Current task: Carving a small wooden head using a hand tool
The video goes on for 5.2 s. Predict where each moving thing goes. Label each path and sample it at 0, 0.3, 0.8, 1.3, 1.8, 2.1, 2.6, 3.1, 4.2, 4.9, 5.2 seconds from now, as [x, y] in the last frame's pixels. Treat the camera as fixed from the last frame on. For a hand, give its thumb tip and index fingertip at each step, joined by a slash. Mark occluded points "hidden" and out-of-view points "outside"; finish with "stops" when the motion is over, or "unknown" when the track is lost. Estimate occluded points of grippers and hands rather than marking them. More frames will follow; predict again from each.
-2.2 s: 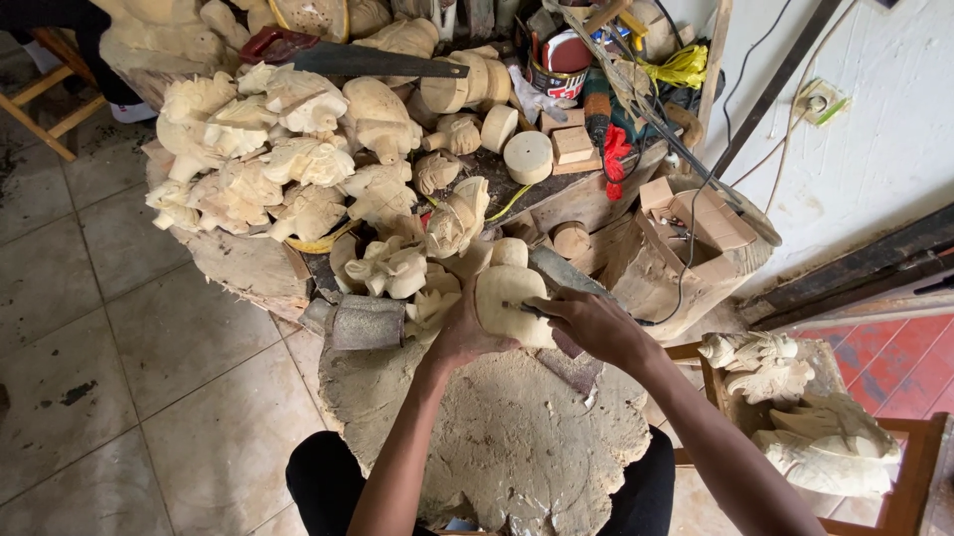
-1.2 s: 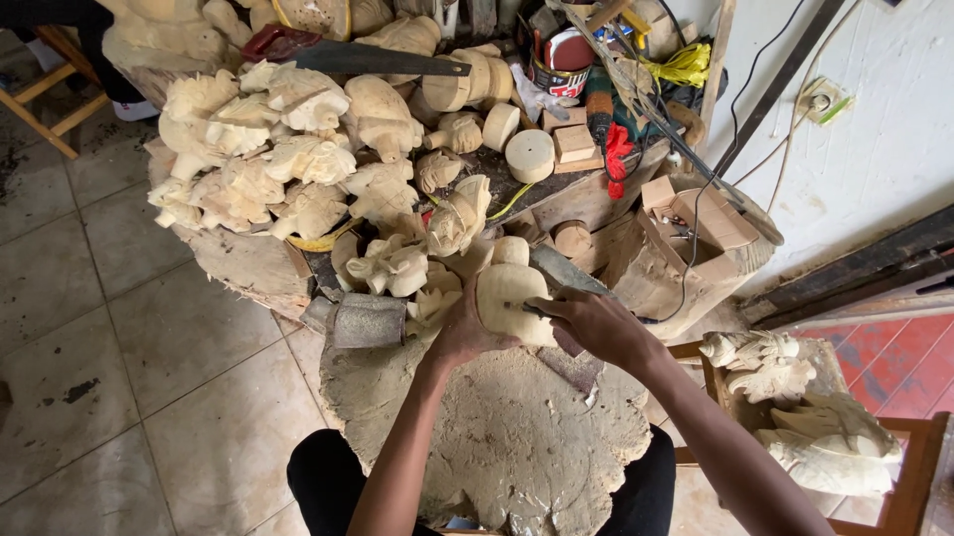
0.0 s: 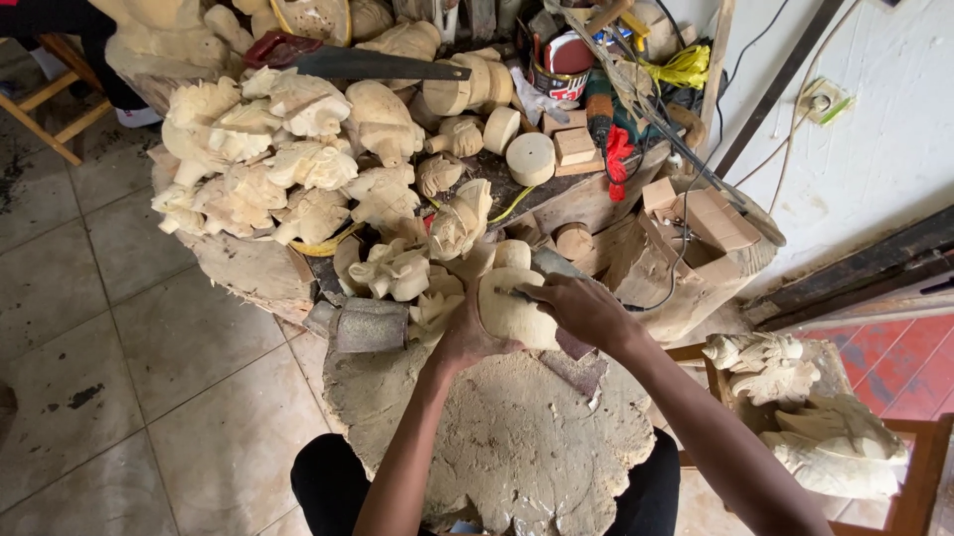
small corded rotary carving tool: [529, 296] [528, 305] [528, 299] [549, 297] [557, 304] [555, 303] [567, 302] stops
left hand: [534, 352]/[497, 271] [542, 353]/[501, 270] [528, 351]/[496, 272] [530, 352]/[498, 278] [523, 352]/[486, 276] [525, 347]/[487, 270] [525, 349]/[486, 271] [526, 349]/[483, 273] [525, 347]/[486, 273] [530, 360]/[489, 279] [525, 383]/[485, 294]
right hand: [540, 309]/[522, 297] [536, 315]/[514, 302] [541, 312]/[522, 295] [561, 311]/[541, 293] [569, 317]/[552, 295] [568, 319]/[552, 298] [571, 317]/[559, 295] [568, 318]/[554, 294] [574, 319]/[558, 293] [566, 323]/[550, 300] [573, 320]/[558, 301]

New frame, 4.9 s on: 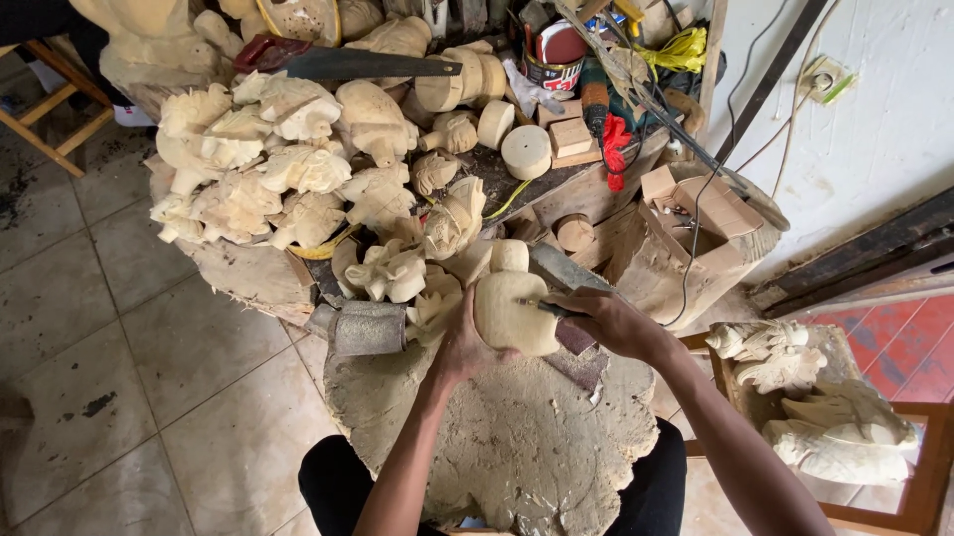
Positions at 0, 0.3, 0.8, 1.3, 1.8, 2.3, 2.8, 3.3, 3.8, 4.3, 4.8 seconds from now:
pale wooden bust carving: [513, 304] [516, 317] [516, 313] [531, 311] [524, 308] stops
small corded rotary carving tool: [556, 310] [560, 306] [568, 300] [575, 286] [566, 280] [565, 282] [558, 283] [555, 292] [560, 290] [554, 291] [562, 289]
left hand: [527, 360]/[483, 279] [523, 383]/[480, 294] [525, 325]/[476, 271] [539, 346]/[506, 282] [558, 315]/[509, 269] [530, 303]/[520, 244] [533, 300]/[506, 253] [536, 297]/[509, 250] [534, 299]/[508, 253] stops
right hand: [561, 322]/[545, 298] [568, 318]/[553, 300] [571, 314]/[551, 287] [579, 301]/[568, 278] [567, 291]/[559, 269] [568, 293]/[562, 267] [565, 293]/[557, 268] [561, 304]/[553, 280] [565, 300]/[558, 276] [560, 305]/[551, 281] [566, 302]/[559, 276]

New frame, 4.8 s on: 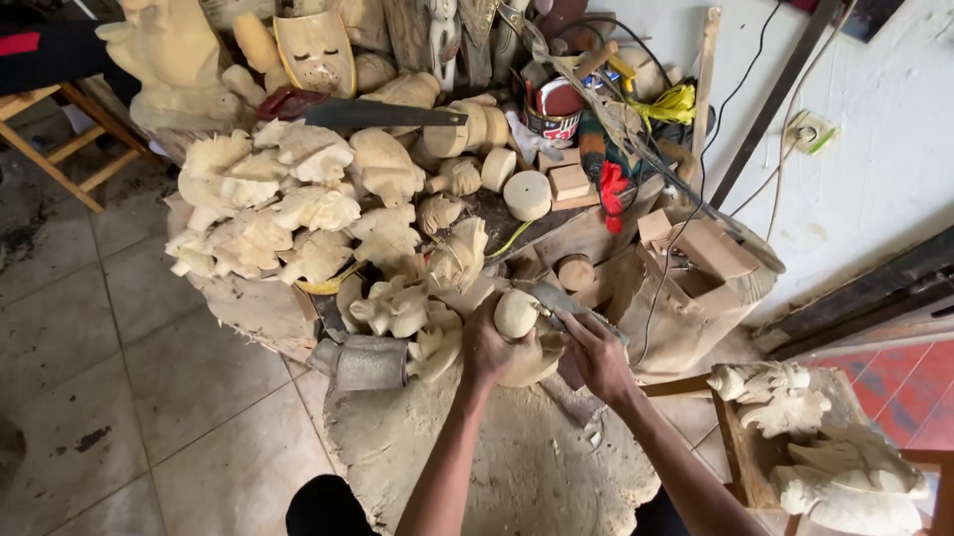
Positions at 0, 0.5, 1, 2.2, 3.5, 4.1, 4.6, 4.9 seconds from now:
left hand: [535, 333]/[509, 293] [538, 333]/[507, 289] [542, 321]/[510, 280] [540, 322]/[506, 279] [543, 337]/[513, 301] [531, 324]/[520, 284] [525, 318]/[518, 284] [509, 303]/[497, 269]
right hand: [565, 336]/[558, 310] [558, 342]/[552, 318] [566, 334]/[553, 311] [569, 330]/[561, 305] [563, 328]/[557, 303] [560, 343]/[555, 321] stops

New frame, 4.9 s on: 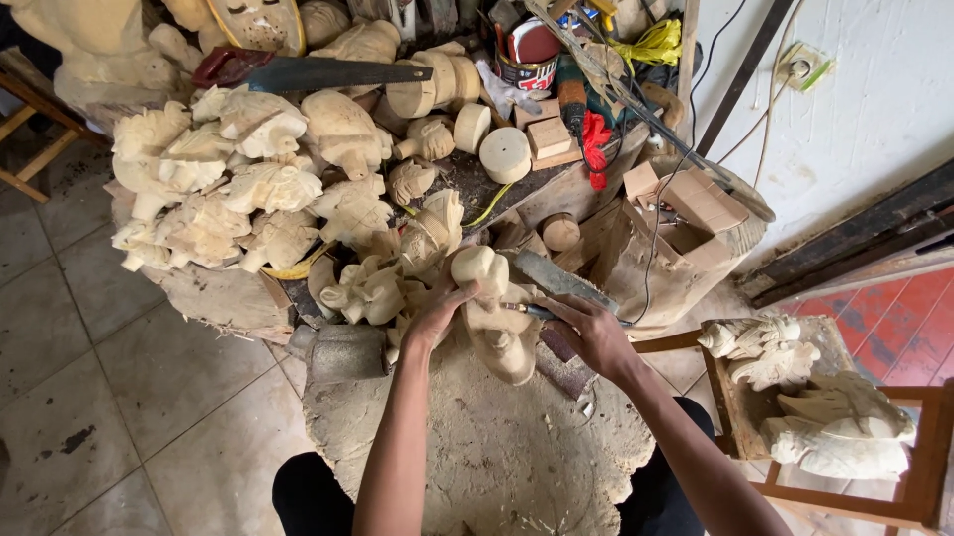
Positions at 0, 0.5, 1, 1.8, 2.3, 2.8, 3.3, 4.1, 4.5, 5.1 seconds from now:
small corded rotary carving tool: [541, 313] [542, 315] [545, 314] [539, 319] [536, 315] [535, 308] [529, 310] [525, 300] stops
left hand: [491, 286]/[475, 248] [504, 287]/[480, 258] [504, 287]/[482, 247] [490, 269]/[484, 237] [491, 263]/[483, 228] [484, 275]/[470, 261] [490, 325]/[462, 278] [509, 332]/[474, 286] [502, 327]/[469, 283] [496, 325]/[467, 282]
right hand: [545, 322]/[541, 303] [548, 327]/[542, 310] [551, 324]/[542, 305] [545, 329]/[534, 312] [544, 328]/[535, 310] [542, 324]/[535, 305] [534, 322]/[527, 306] [528, 310]/[519, 297] [541, 309]/[534, 296] [545, 311]/[541, 300]

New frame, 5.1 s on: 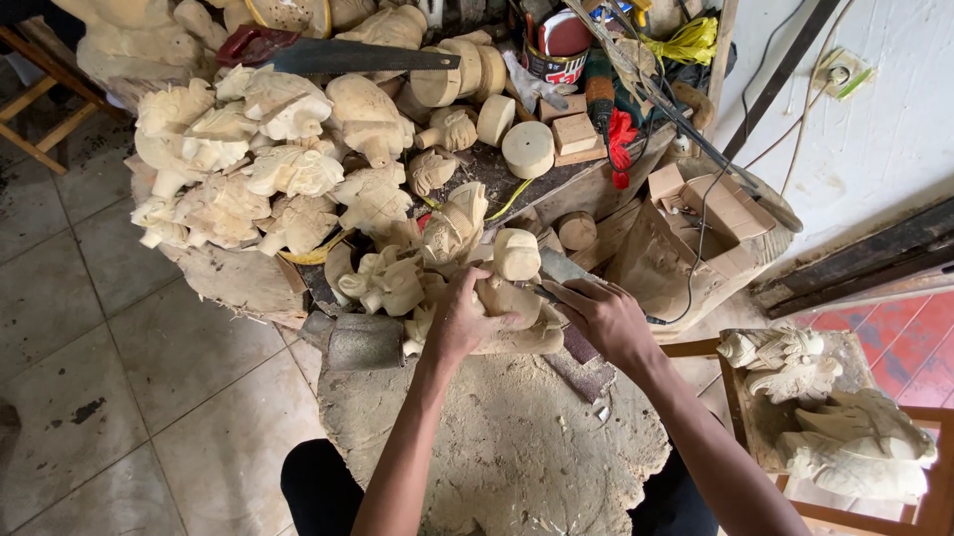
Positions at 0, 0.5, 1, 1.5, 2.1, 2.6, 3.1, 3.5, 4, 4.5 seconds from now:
small corded rotary carving tool: [552, 295] [542, 293] [544, 294] [544, 302] [555, 304] [558, 305] [557, 313] [558, 314] [557, 311] [559, 305]
left hand: [518, 323]/[490, 278] [533, 317]/[493, 271] [535, 318]/[493, 268] [536, 320]/[495, 270] [494, 280]/[494, 265] [488, 281]/[492, 264] stops
right hand: [568, 311]/[564, 300] [551, 304]/[543, 296] [549, 303]/[547, 297] [553, 312]/[544, 300] [560, 315]/[555, 303] [564, 317]/[556, 307] [563, 321]/[553, 306] [563, 326]/[557, 315] [567, 325]/[559, 315] [570, 318]/[560, 305]

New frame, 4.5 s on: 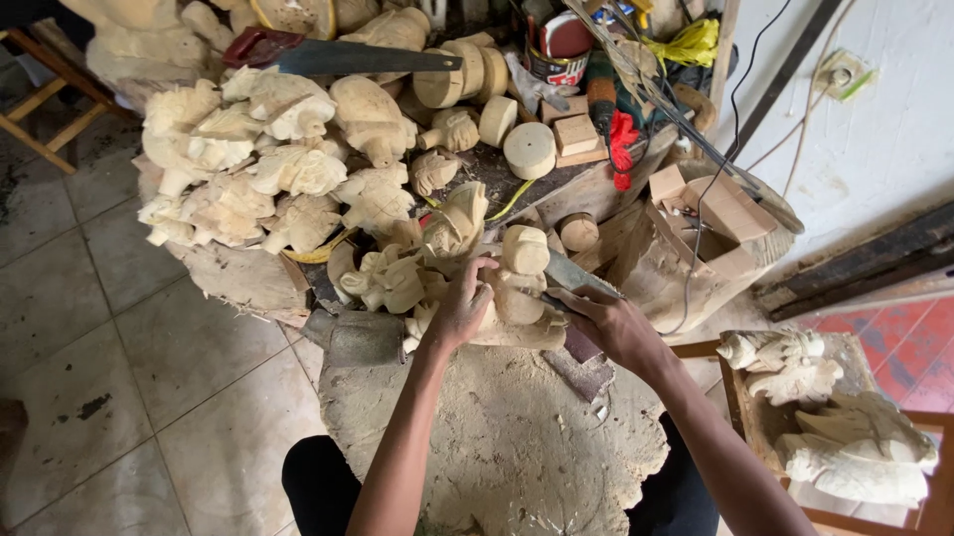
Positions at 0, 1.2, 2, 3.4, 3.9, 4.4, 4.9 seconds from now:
right hand: [568, 317]/[558, 304] [569, 322]/[556, 299] [571, 319]/[556, 289] [570, 306]/[557, 300] [563, 300]/[549, 287] [561, 311]/[546, 300] [559, 305]/[543, 291]

